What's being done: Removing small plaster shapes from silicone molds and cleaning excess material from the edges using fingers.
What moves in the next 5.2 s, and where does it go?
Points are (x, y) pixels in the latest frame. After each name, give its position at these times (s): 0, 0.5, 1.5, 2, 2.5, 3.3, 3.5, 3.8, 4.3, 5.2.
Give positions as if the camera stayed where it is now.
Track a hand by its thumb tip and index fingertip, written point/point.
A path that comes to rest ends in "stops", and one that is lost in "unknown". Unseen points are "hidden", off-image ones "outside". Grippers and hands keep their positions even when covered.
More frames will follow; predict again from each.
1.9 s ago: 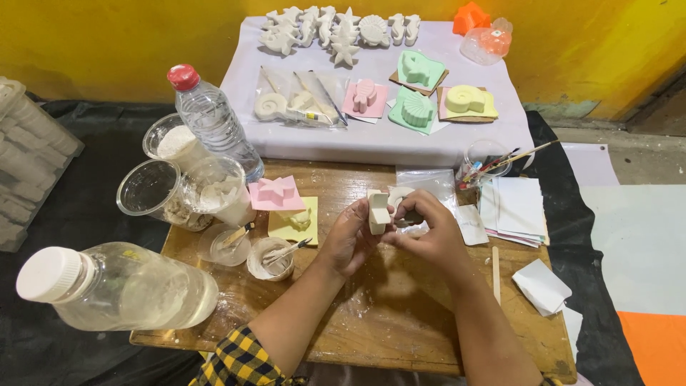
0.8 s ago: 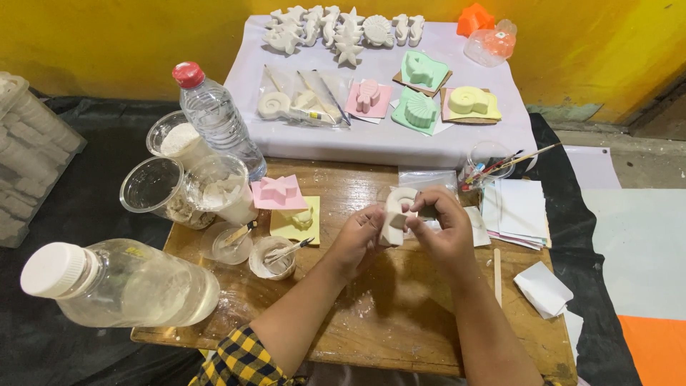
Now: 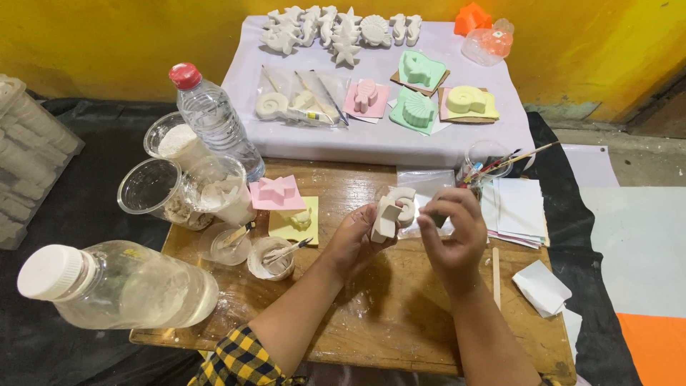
small piece of sandpaper: (437, 212) hidden hidden hidden hidden hidden hidden hidden (432, 203) (409, 217)
left hand: (375, 202)/(396, 208) (378, 202)/(394, 199) (373, 207)/(383, 198) (378, 210)/(391, 195) (384, 212)/(389, 204) (373, 207)/(383, 198) (382, 215)/(384, 205) (385, 216)/(383, 194) (384, 217)/(386, 204) (392, 215)/(382, 206)
right hand: (419, 215)/(420, 213) (391, 226)/(395, 216) (399, 215)/(400, 211) (416, 208)/(417, 198) (396, 217)/(405, 210) (406, 211)/(411, 219) (393, 218)/(404, 210) (427, 201)/(417, 201) (432, 203)/(432, 197) (396, 219)/(406, 213)

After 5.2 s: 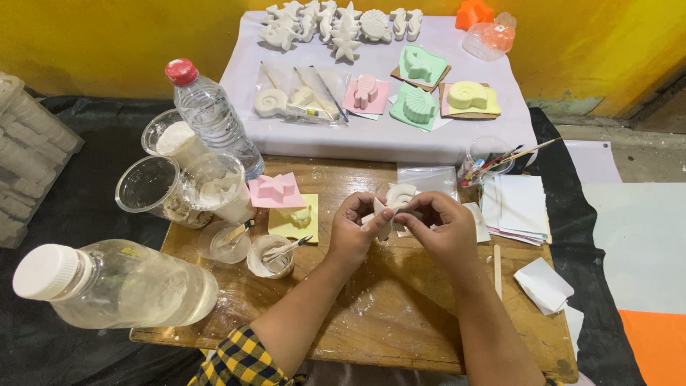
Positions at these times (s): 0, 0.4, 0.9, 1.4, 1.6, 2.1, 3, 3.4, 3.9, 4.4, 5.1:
white plaster starfish: (379, 218) (379, 219) (379, 218) (379, 218) (376, 216) (376, 207) (386, 213) (388, 213) (390, 215) (390, 210) (398, 216)
left hand: (393, 211)/(382, 202) (391, 211)/(382, 203) (390, 208)/(381, 202) (389, 210)/(383, 202) (388, 206)/(382, 200) (388, 208)/(378, 193) (394, 213)/(392, 195) (394, 215)/(394, 195) (395, 217)/(395, 199) (398, 220)/(387, 188) (409, 232)/(398, 205)
right hand: (396, 214)/(406, 209) (397, 219)/(409, 214) (394, 230)/(407, 223) (396, 227)/(407, 222) (405, 220)/(412, 213) (421, 208)/(412, 202) (404, 213)/(419, 204) (404, 212)/(423, 204) (408, 208)/(424, 207) (414, 204)/(417, 196) (408, 215)/(415, 211)

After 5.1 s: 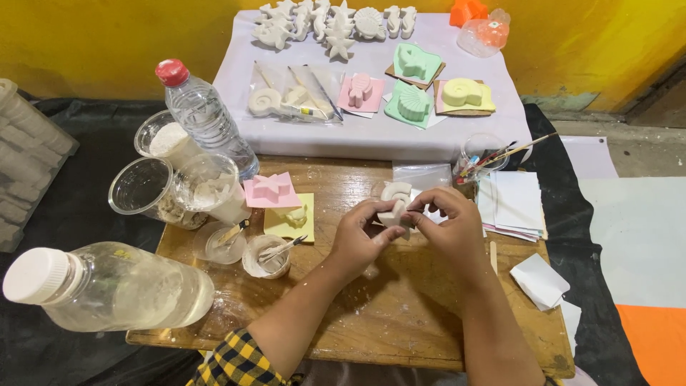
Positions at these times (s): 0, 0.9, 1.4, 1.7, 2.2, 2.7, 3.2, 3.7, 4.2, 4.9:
small piece of sandpaper: (408, 218) (409, 216) (410, 211) (410, 213) (408, 218) (419, 203) (414, 196) hidden hidden (406, 199)
left hand: (404, 230)/(393, 204) (402, 229)/(392, 206) (388, 214)/(380, 198) (387, 213)/(382, 194) (403, 229)/(395, 201) (405, 234)/(398, 207) (391, 215)/(383, 193) (399, 224)/(400, 203) (394, 224)/(387, 191) (374, 208)/(383, 189)
right hand: (403, 214)/(409, 209) (406, 209)/(414, 209) (412, 205)/(419, 202) (405, 213)/(409, 210) (406, 217)/(411, 214) (412, 201)/(421, 202) (424, 195)/(409, 190) (400, 216)/(399, 205) (421, 196)/(422, 203) (401, 210)/(403, 211)

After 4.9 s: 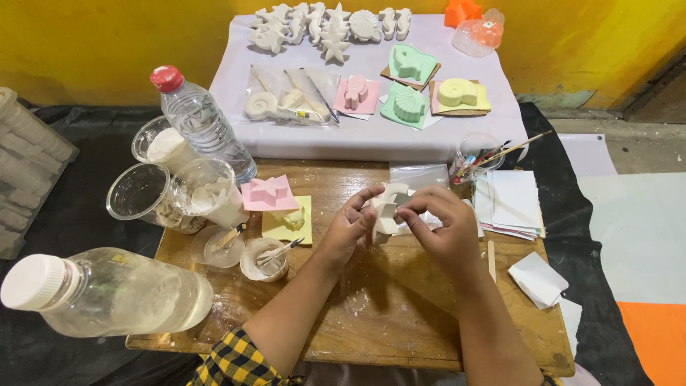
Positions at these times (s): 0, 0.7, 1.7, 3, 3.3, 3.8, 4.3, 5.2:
white plaster starfish: (385, 214) (385, 219) (377, 218) (366, 213) (378, 233) (391, 208) (381, 198) (375, 198)
left hand: (371, 209)/(380, 190) (374, 209)/(384, 189) (368, 201)/(381, 193) (358, 196)/(374, 193) (377, 218)/(384, 205) (387, 219)/(387, 199) (372, 203)/(371, 185) (378, 209)/(374, 203)
right hand: (397, 210)/(399, 212) (389, 224)/(399, 207) (389, 218)/(394, 198) (403, 220)/(406, 195) (385, 235)/(377, 215) (392, 216)/(399, 203) (386, 221)/(400, 176) (377, 218)/(386, 186)

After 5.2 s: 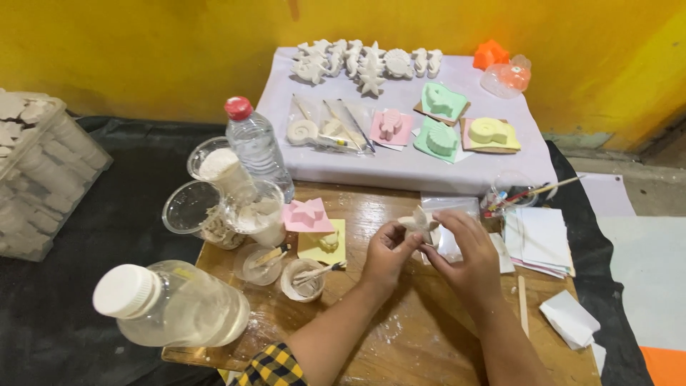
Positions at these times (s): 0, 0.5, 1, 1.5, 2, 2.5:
white plaster starfish: (419, 224) (410, 220) (396, 210) (402, 211) (396, 205) (416, 220)
white plaster spiral shell: (436, 227) (436, 227) (430, 226) (435, 220) (458, 210) (458, 241)
left hand: (421, 235)/(416, 228) (407, 228)/(405, 222) (387, 219)/(390, 220) (387, 223)/(394, 224) (392, 215)/(390, 211) (415, 222)/(407, 222)
right hand: (421, 243)/(434, 214) (412, 244)/(425, 213) (434, 247)/(436, 206) (432, 248)/(441, 203) (471, 203)/(466, 190) (449, 221)/(453, 198)

